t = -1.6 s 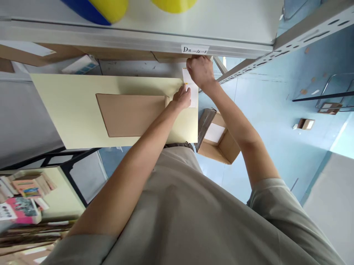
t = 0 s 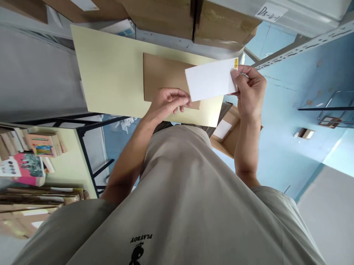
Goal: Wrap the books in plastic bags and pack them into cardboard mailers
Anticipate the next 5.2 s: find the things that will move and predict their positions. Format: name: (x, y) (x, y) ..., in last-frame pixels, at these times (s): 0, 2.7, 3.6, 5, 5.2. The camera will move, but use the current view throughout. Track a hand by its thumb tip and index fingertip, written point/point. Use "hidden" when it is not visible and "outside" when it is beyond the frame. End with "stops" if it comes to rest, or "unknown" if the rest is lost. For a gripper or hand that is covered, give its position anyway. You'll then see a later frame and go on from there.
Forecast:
white adhesive label: (212, 79) (89, 98) (160, 94) (173, 86) (173, 86)
left hand: (190, 100)/(187, 103) (4, 34)/outside (145, 95)/(146, 98) (162, 79)/(158, 86) (162, 79)/(157, 86)
right hand: (232, 70)/(234, 73) (85, 97)/(109, 109) (176, 89)/(178, 103) (184, 82)/(187, 88) (185, 82)/(188, 89)

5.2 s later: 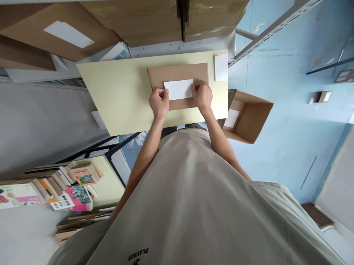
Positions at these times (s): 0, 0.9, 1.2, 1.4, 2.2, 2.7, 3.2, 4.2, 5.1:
left hand: (167, 86)/(165, 94) (167, 87)/(165, 94) (165, 88)/(165, 93) (165, 85)/(165, 92) (166, 87)/(166, 93) (166, 88)/(167, 93) (166, 88)/(167, 93) (180, 104)/(176, 88) unknown
right hand: (188, 82)/(193, 88) (185, 85)/(189, 87) (178, 94)/(182, 92) (178, 91)/(182, 90) (172, 91)/(182, 91) (176, 94)/(181, 92) (172, 91)/(179, 90) (180, 98)/(180, 84) (197, 107)/(203, 96)

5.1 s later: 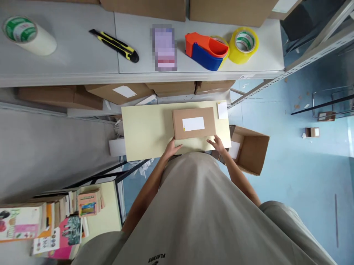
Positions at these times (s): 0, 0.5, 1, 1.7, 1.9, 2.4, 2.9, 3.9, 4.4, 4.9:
white adhesive label: (194, 124) (193, 136) (250, 141) hidden hidden hidden hidden hidden hidden hidden
small sealed cardboard mailer: (194, 123) (193, 138) (246, 151) (241, 146) (233, 142) (222, 134) (222, 126) hidden hidden hidden
right hand: (207, 137)/(211, 129) (210, 147)/(208, 144) (255, 169)/(251, 168) (238, 157)/(235, 158) (233, 150)/(230, 152) (221, 142)/(216, 144) (219, 130)/(217, 132) (223, 150)/(214, 144) (101, 222)/(107, 204) (28, 255)/(53, 233)

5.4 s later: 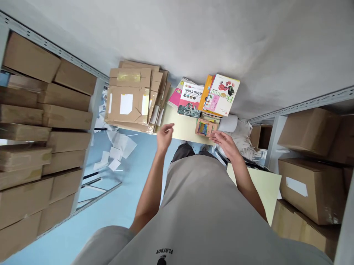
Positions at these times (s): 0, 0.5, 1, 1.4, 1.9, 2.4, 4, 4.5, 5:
white and pink 'Beautiful' fruit book: (222, 95) (222, 95) (222, 95) (222, 95) (222, 95) (222, 96) (150, 105) (147, 107) (149, 108)
small brown cardboard scrap: (134, 116) (137, 117) (60, 66) hidden hidden hidden hidden hidden hidden
left hand: (172, 129)/(174, 126) (151, 123)/(150, 115) (70, 85)/(85, 83) (169, 107)/(170, 104) (181, 112)/(181, 109) (193, 103)/(194, 100) (137, 103)/(141, 107) (137, 111)/(137, 105) (139, 112)/(137, 105)
right hand: (215, 133)/(212, 133) (192, 123)/(193, 125) (167, 122)/(172, 124) (175, 119)/(180, 122) (203, 113)/(204, 117) (225, 106)/(228, 110) (157, 102)/(161, 107) (150, 103)/(158, 108) unknown

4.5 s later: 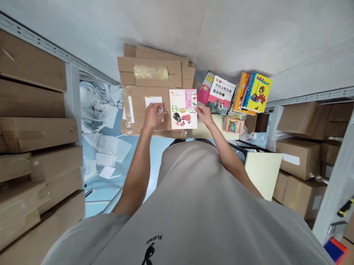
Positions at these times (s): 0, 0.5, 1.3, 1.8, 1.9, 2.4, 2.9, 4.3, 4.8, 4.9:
white and pink 'Beautiful' fruit book: (183, 109) (180, 109) (206, 119) (270, 176) (278, 183) (291, 202) (295, 205) (314, 214) (308, 212) (308, 212)
left hand: (165, 113)/(164, 106) (168, 114)/(165, 106) (198, 117)/(193, 118) (267, 170)/(255, 164) (277, 179)/(264, 171) (290, 193)/(281, 186) (300, 206)/(286, 196) (301, 218)/(299, 210) (313, 214)/(298, 201) (313, 214)/(298, 202)

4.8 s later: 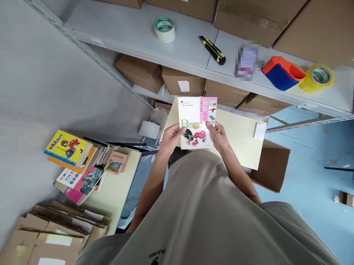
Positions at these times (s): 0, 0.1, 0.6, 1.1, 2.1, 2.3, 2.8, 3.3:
white and pink 'Beautiful' fruit book: (197, 122) (197, 122) (191, 117) (197, 121) (189, 118) (188, 121) (188, 132) (189, 125)
left hand: (188, 126)/(189, 126) (189, 127)/(189, 126) (193, 127)/(192, 126) (183, 125)/(185, 125) (179, 124)/(176, 116) (176, 125)/(178, 125) (175, 127)/(175, 125) (176, 127)/(175, 120)
right hand: (207, 122)/(201, 120) (207, 122)/(201, 120) (193, 125)/(198, 111) (203, 120)/(201, 120) (198, 121)/(195, 119) (199, 123)/(196, 120) (198, 128)/(196, 125) (201, 125)/(199, 114)

